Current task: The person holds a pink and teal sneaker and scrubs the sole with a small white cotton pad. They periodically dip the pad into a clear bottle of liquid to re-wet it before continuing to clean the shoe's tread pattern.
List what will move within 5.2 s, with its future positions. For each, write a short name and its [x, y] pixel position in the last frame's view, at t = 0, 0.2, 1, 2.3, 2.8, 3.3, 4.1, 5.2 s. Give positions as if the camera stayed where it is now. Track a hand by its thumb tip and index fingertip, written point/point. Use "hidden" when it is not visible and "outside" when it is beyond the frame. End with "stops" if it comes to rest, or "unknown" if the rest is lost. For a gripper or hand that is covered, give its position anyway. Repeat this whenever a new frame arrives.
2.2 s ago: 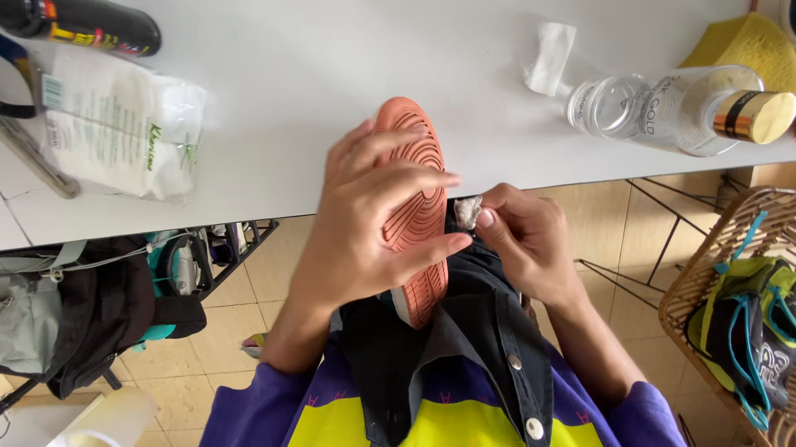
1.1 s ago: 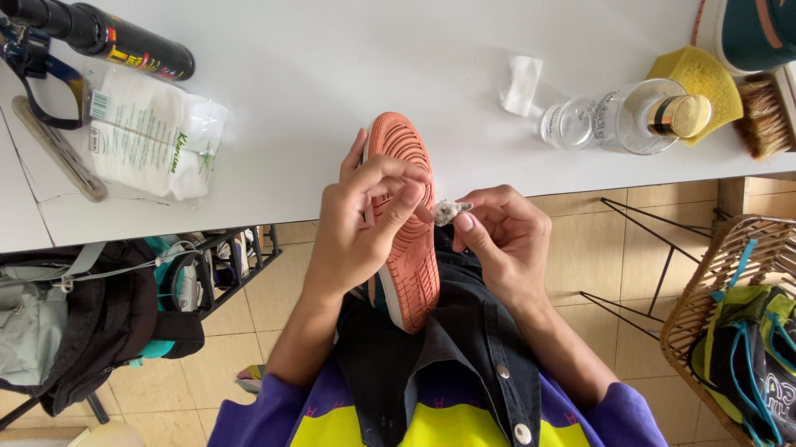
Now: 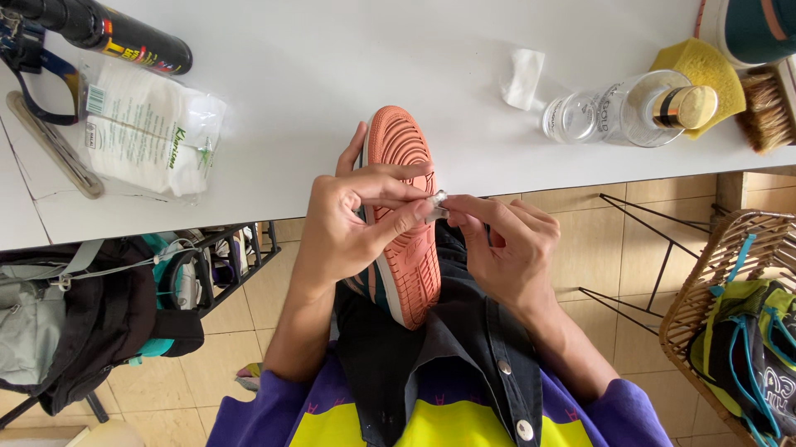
pink-soled teal sneaker: [405, 223] [406, 222] [371, 238] [376, 240] [380, 243] [379, 232] [377, 228] [379, 234]
small crumpled cotton pad: [437, 205] [439, 205] [423, 215] [419, 213] [437, 207] [419, 222] [413, 225] [396, 224]
left hand: [434, 209]/[429, 205] [437, 208]/[425, 206] [341, 174]/[345, 156] [365, 178]/[367, 167] [364, 178]/[365, 167] stops
right hand: [458, 204]/[449, 203] [417, 226]/[452, 189] [426, 218]/[414, 207] [451, 213]/[435, 212] [460, 208]/[449, 208] [442, 217]/[429, 223] [449, 206]/[419, 222] [422, 202]/[399, 218]

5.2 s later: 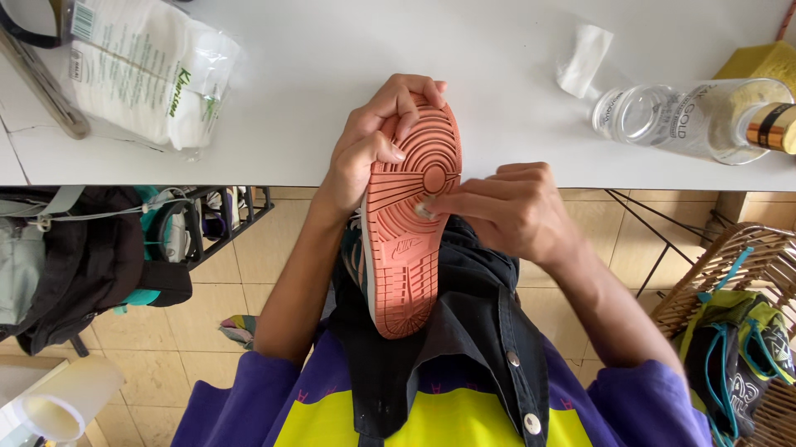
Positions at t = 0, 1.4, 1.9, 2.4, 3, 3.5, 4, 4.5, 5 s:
pink-soled teal sneaker: [408, 221] [412, 226] [413, 228] [419, 231] [417, 229] [411, 232] [389, 251] [393, 257] [403, 242]
small crumpled cotton pad: [424, 210] [451, 215] [469, 201] [466, 204] [463, 209] [466, 207] [482, 208] [498, 203] [485, 191]
left hand: [399, 151]/[397, 138] [403, 156]/[395, 142] [403, 157]/[395, 143] [414, 159]/[407, 149] [412, 157]/[403, 148] [402, 159]/[397, 145] [362, 187]/[393, 147] [367, 189]/[388, 163] [405, 171]/[429, 148]
right hand: [455, 189]/[429, 204] [476, 207]/[455, 216] [513, 197]/[472, 198] [494, 215]/[466, 203] [488, 206]/[472, 207] [495, 209]/[475, 207] [487, 213]/[475, 192] [502, 210]/[488, 188] [489, 198]/[477, 181]

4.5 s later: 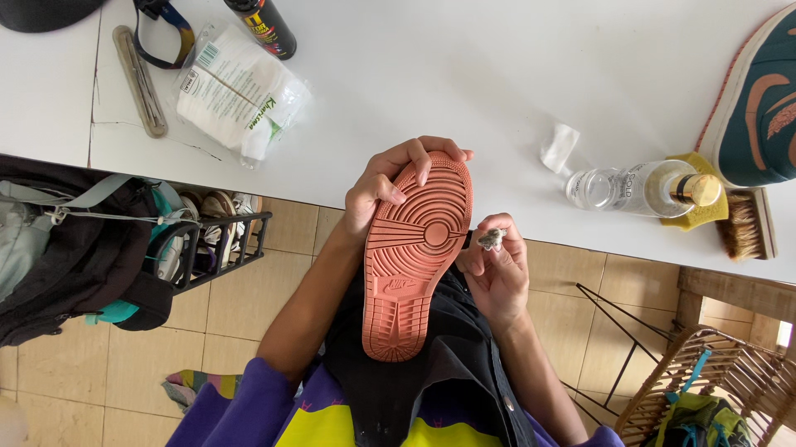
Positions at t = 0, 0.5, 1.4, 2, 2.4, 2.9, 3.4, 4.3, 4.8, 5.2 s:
pink-soled teal sneaker: [409, 255] [417, 248] [428, 237] [430, 239] [427, 240] [427, 242] [427, 238] [423, 240] [423, 235] [424, 232]
small crumpled cotton pad: [491, 238] [482, 226] [480, 210] [474, 194] [471, 199] [469, 215] [470, 220] [441, 234] [442, 235] [437, 228]
left hand: [400, 194]/[417, 181] [428, 191]/[448, 178] [478, 209]/[478, 199] [474, 211]/[469, 195] [466, 207]/[466, 196] [465, 228]/[458, 211] [466, 225]/[462, 214] [432, 172]/[448, 165] [429, 172]/[437, 167] [430, 172]/[435, 165]
right hand: [494, 244]/[484, 227] [486, 230]/[476, 218] [471, 215]/[473, 211] [476, 212]/[475, 205] [484, 208]/[475, 205] [469, 216]/[465, 210] [462, 213]/[464, 206] [472, 246]/[455, 249] [477, 261]/[455, 241] [471, 259]/[448, 237]

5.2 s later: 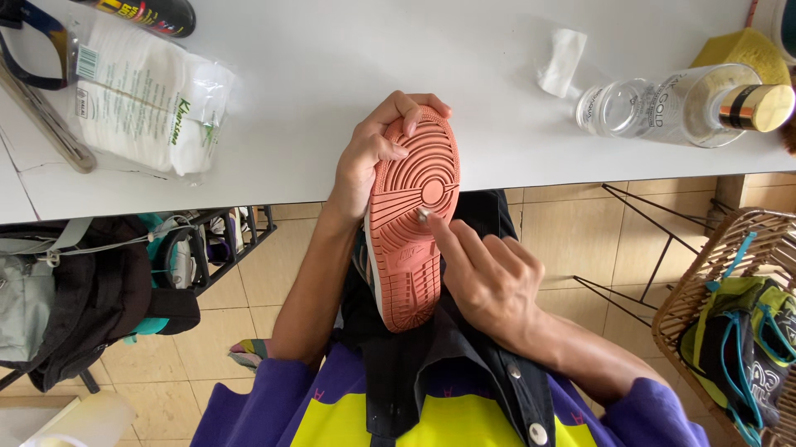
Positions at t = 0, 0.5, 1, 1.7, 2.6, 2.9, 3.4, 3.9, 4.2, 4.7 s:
small crumpled cotton pad: [423, 215] [441, 219] [421, 214] [433, 219] [445, 223] [424, 217] [422, 216] [423, 216] [450, 205] [420, 212]
right hand: [469, 244]/[438, 222] [473, 223]/[450, 222] [468, 232]/[435, 220] [459, 219]/[445, 220] [467, 224]/[451, 222] [462, 223]/[438, 222] [451, 219]/[431, 215] [456, 229]/[429, 222] [477, 210]/[459, 210] [458, 223]/[431, 221]

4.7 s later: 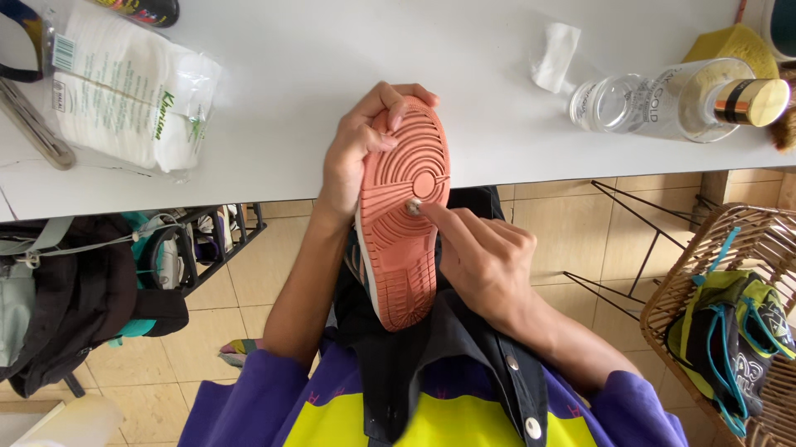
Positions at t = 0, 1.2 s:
small crumpled cotton pad: [413, 206] [431, 214]
right hand: [452, 217]/[424, 215] [473, 225]/[447, 218]

